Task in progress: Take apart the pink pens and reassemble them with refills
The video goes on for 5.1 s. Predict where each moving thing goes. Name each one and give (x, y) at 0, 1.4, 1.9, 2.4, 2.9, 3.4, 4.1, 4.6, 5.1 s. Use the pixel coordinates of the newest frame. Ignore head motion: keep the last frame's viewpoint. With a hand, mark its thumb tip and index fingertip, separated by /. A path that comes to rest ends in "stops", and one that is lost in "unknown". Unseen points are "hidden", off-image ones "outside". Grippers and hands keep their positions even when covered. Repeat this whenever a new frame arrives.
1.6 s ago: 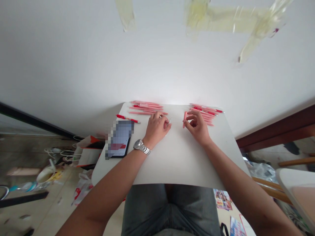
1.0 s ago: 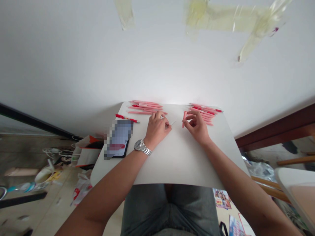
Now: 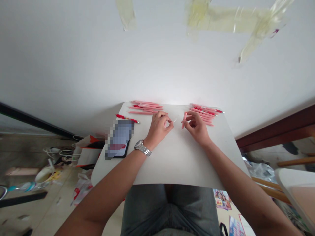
pink pen barrel: (184, 120) (181, 122) (182, 122) (182, 122) (182, 122) (181, 124) (180, 125) stops
white pen refill: (173, 123) (171, 122) (169, 120) (168, 118) (167, 116) (168, 112) (170, 115) (173, 118) (173, 119)
left hand: (172, 122)/(171, 123) (170, 119)/(169, 120) (169, 117)/(167, 118) (168, 116)/(166, 116) (168, 113)/(167, 110) (167, 112)/(165, 113) (170, 115)/(169, 115) (176, 120)/(174, 120) (173, 118)/(174, 117)
right hand: (184, 122)/(186, 115) (181, 125)/(180, 122) (182, 123)/(182, 122) (182, 124)/(182, 122) (183, 125)/(182, 123) (182, 126)/(180, 124) (181, 127)/(177, 124) (180, 127)/(176, 125) (179, 127)/(175, 125)

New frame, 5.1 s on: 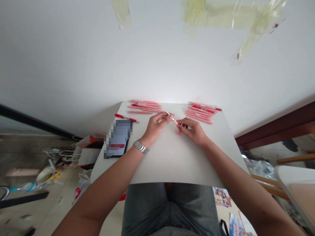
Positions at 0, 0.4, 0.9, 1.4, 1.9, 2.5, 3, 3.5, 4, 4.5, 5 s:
pink pen barrel: (178, 125) (178, 125) (178, 125) (179, 123) (185, 118) (186, 118) (184, 118) (183, 120) (184, 119) (183, 120) (179, 123)
white pen refill: (172, 117) (171, 118) (171, 117) (174, 115) (184, 107) (184, 107) (185, 109) (187, 111) (188, 109) (184, 108) (174, 115)
pink pen tip section: (180, 131) (180, 131) (180, 131) (180, 131) (180, 129) (176, 125) (172, 125) (169, 124) stops
left hand: (172, 117)/(173, 116) (171, 115)/(173, 115) (170, 115)/(174, 112) (171, 116)/(171, 110) (180, 134)/(184, 130) (176, 129)/(179, 127) (171, 127)/(175, 125) (167, 126)/(171, 124) (169, 125)/(173, 122) (167, 119)/(169, 118) (172, 115)/(171, 114)
right hand: (178, 126)/(174, 124) (178, 127)/(174, 125) (178, 126)/(174, 126) (179, 124)/(177, 123) (185, 118)/(184, 116) (185, 117)/(184, 117) (183, 119)/(183, 118) (182, 120)/(183, 119) (183, 119)/(184, 118) (183, 120)/(183, 118) (179, 125)/(178, 123)

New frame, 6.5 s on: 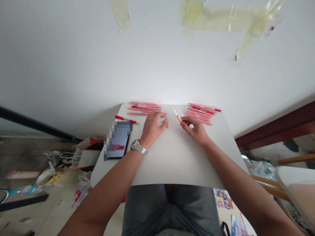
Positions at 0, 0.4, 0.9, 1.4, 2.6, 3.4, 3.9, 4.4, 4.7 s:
white pen refill: (176, 114) (176, 114) (176, 116) (177, 115) (175, 117) (173, 120) stops
left hand: (165, 120)/(167, 117) (163, 122)/(163, 120) (162, 121)/(163, 123) (162, 121)/(162, 123) (165, 113)/(164, 112) (164, 113)/(164, 111) (166, 114)/(166, 112) (169, 117)/(168, 113) (170, 117)/(168, 115)

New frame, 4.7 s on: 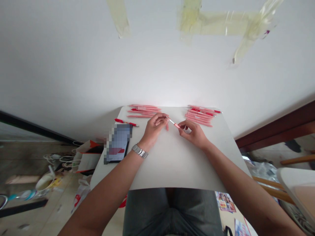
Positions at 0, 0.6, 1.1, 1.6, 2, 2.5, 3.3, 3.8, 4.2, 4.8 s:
pink pen tip section: (167, 125) (167, 125) (167, 125) (167, 125) (167, 125) (167, 125) (166, 123) (165, 122) (163, 118) (161, 115)
left hand: (169, 119)/(168, 117) (169, 119)/(169, 118) (169, 119)/(169, 118) (166, 117)/(166, 117) (165, 117)/(164, 117) (166, 123)/(167, 121) (166, 125)/(168, 124) (164, 124)/(168, 124) (166, 119)/(166, 116) (161, 114)/(161, 113)

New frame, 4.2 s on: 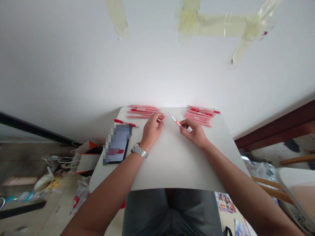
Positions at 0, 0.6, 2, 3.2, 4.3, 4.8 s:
left hand: (166, 119)/(165, 116) (161, 114)/(160, 113) (160, 112)/(159, 115) (166, 117)/(165, 116) (169, 120)/(168, 118) (169, 120)/(169, 119)

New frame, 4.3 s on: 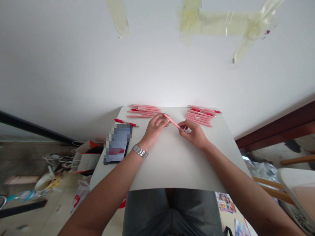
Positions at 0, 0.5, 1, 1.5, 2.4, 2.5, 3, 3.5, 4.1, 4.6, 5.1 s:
right hand: (180, 130)/(178, 128) (180, 127)/(177, 127) (180, 126)/(176, 126) (181, 126)/(176, 126) (180, 128)/(181, 123) (180, 127)/(182, 124) (181, 124)/(181, 126) (180, 127)/(182, 123) (181, 125)/(180, 125) (180, 126)/(182, 124) (179, 126)/(181, 122)

